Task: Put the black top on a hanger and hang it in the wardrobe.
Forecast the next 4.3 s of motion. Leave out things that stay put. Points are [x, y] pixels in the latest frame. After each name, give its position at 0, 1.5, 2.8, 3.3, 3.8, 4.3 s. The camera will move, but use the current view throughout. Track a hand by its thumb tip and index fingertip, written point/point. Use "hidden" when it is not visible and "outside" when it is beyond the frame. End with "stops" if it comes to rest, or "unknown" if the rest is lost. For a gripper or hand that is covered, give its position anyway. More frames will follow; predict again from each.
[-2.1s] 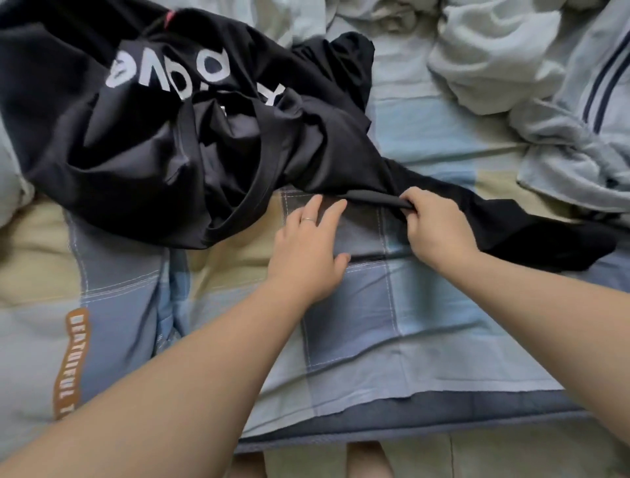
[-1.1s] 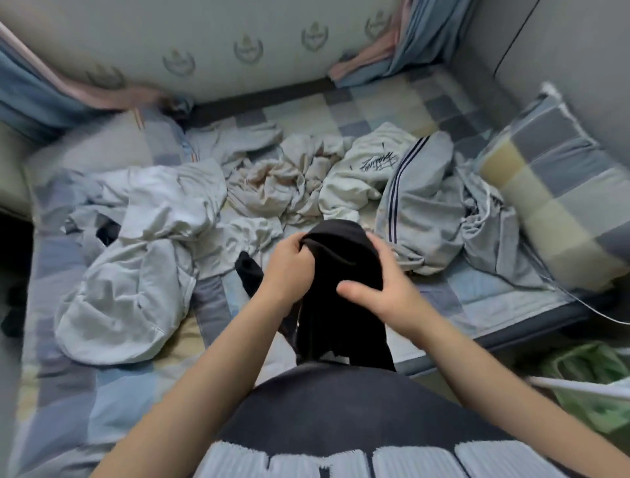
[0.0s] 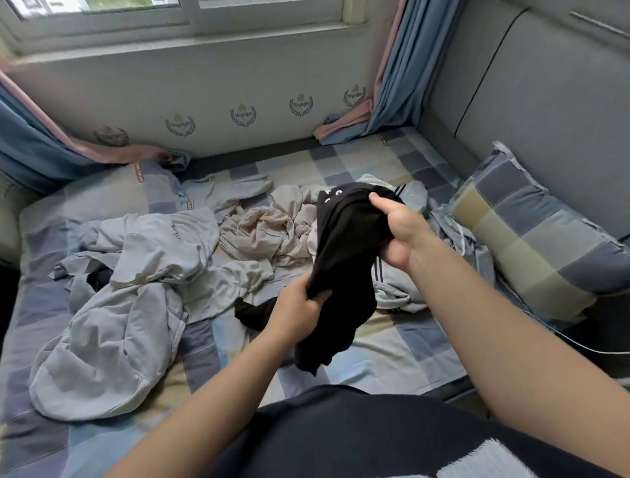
black long-sleeved top: [343, 266] [311, 324] [297, 323] [294, 306] [313, 316] [328, 312]
left hand: [327, 289]/[327, 286] [285, 253]/[288, 259] [266, 244]/[280, 246] [281, 246]/[295, 240] [273, 252]/[259, 231] [303, 270]/[313, 277]
right hand: [366, 195]/[348, 202] [424, 252]/[408, 252] [337, 316]/[339, 330] [309, 318]/[311, 322] [333, 258]/[337, 273] [338, 244]/[332, 239]

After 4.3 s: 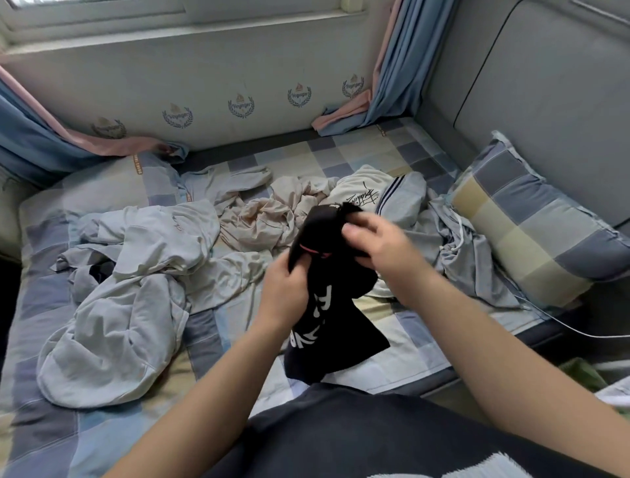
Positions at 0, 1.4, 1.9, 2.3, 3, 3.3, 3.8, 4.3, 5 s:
black long-sleeved top: [333, 296] [312, 331] [314, 308] [334, 304] [312, 316] [318, 321] [297, 339] [280, 375] outside
left hand: [308, 255]/[319, 262] [312, 266]/[329, 273] [259, 258]/[276, 252] [288, 240]/[297, 259] [324, 272]/[317, 280] [282, 277]/[286, 276] [307, 267]/[314, 268] [277, 319]/[272, 331] outside
right hand: [343, 229]/[337, 225] [328, 306]/[324, 298] [358, 239]/[353, 251] [367, 243]/[373, 230] [341, 255]/[336, 259] [364, 260]/[362, 262] [308, 298]/[299, 272] [385, 418]/[379, 420] unknown

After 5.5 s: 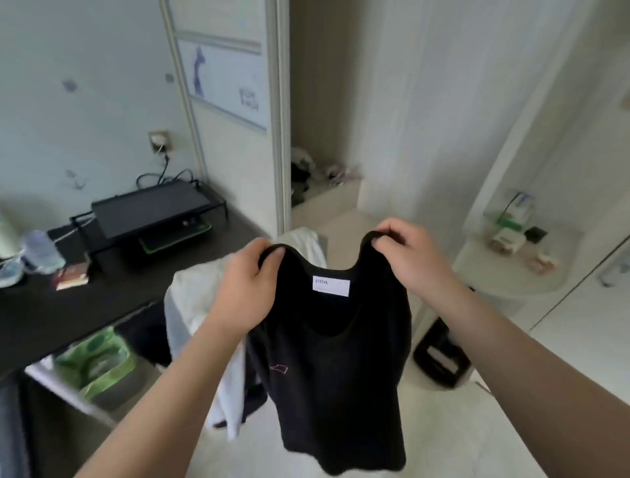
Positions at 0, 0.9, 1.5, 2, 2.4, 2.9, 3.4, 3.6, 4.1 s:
black long-sleeved top: [335, 360] outside outside outside outside [426, 26] [414, 172] [391, 268] [370, 427]
left hand: [279, 248]/[279, 268] outside outside outside outside outside outside [490, 53]/[451, 90] [453, 257]/[452, 278]
right hand: [374, 241]/[371, 246] outside outside outside outside outside outside outside outside

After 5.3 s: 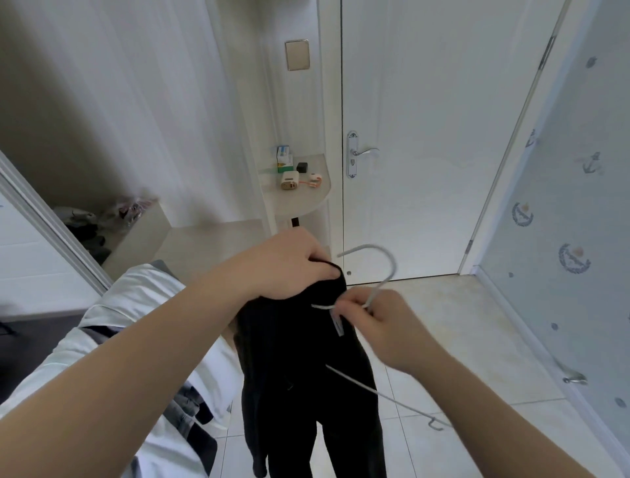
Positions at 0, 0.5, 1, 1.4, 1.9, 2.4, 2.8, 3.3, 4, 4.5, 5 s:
black long-sleeved top: [305, 365] [297, 377] [293, 372] [294, 390] [289, 413] [282, 399] [304, 406] [352, 407] [336, 402] [330, 419] [342, 423]
white wire hanger: [349, 340] [337, 356] [362, 336] [328, 293] [303, 302] [269, 332] [315, 340] [370, 337] [366, 332] [355, 341] [342, 336]
left hand: [336, 266]/[323, 285] [327, 286]/[306, 301] [323, 295]/[317, 304] [293, 282]/[284, 303] [267, 295]/[272, 312] [239, 328]/[241, 334] [295, 335]/[296, 344] [252, 329]/[269, 312] [227, 336]/[231, 326] [220, 308]/[239, 314] [259, 330]/[266, 325]
right hand: [338, 303]/[334, 319] [323, 314]/[315, 331] [356, 269]/[355, 297] [365, 309]/[357, 297] [318, 375]/[327, 378] [374, 350]/[371, 349] [323, 317]/[328, 326] [365, 299]/[361, 321] [367, 297]/[363, 320] [357, 311]/[352, 331] [337, 309]/[337, 321]

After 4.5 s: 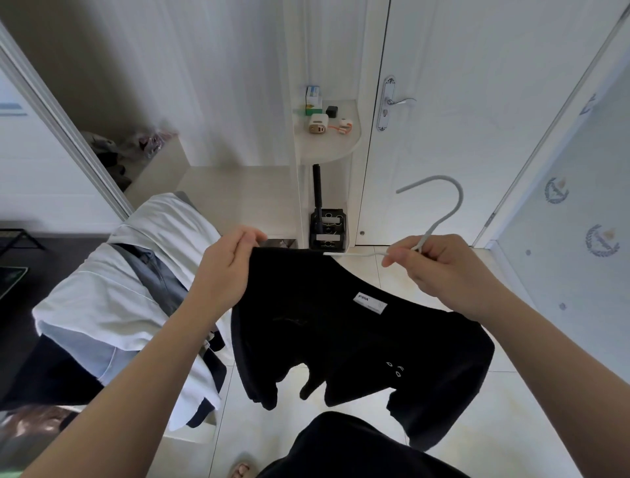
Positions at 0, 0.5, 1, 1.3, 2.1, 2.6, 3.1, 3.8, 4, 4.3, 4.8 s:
black long-sleeved top: [354, 345] [365, 350] [322, 320] [316, 293] [279, 164] [184, 18] outside outside outside outside outside
white wire hanger: [389, 276] [375, 271] [320, 241] [314, 208] [228, 17] outside outside outside outside outside outside
left hand: [251, 233]/[269, 241] [289, 258]/[295, 256] [234, 242]/[240, 239] [230, 222]/[236, 223] [180, 44]/[192, 45] outside outside outside outside outside outside
right hand: [393, 248]/[387, 266] [373, 244]/[371, 256] [436, 264]/[437, 272] [419, 249]/[428, 217] [290, 36]/[293, 55] outside outside outside outside outside outside

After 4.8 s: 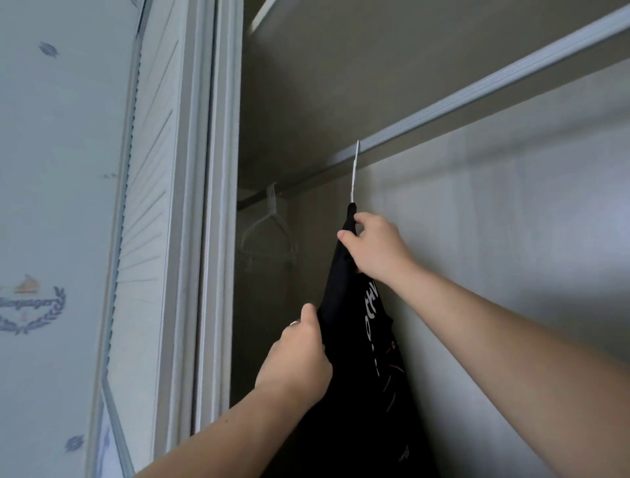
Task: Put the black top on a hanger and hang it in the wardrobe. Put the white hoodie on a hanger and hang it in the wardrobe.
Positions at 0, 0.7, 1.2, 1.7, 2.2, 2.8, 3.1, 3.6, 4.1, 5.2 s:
black long-sleeved top: [359, 365] [263, 379] [283, 439] [283, 439] hidden hidden hidden hidden hidden hidden
white wire hanger: [352, 205] [287, 228] [288, 221] [288, 221] hidden hidden hidden hidden hidden hidden
left hand: [317, 344]/[322, 327] [265, 324]/[264, 301] [308, 341]/[302, 301] unknown
right hand: [339, 230]/[353, 215] [278, 240]/[289, 231] [305, 281]/[307, 255] outside/[12, 466] unknown

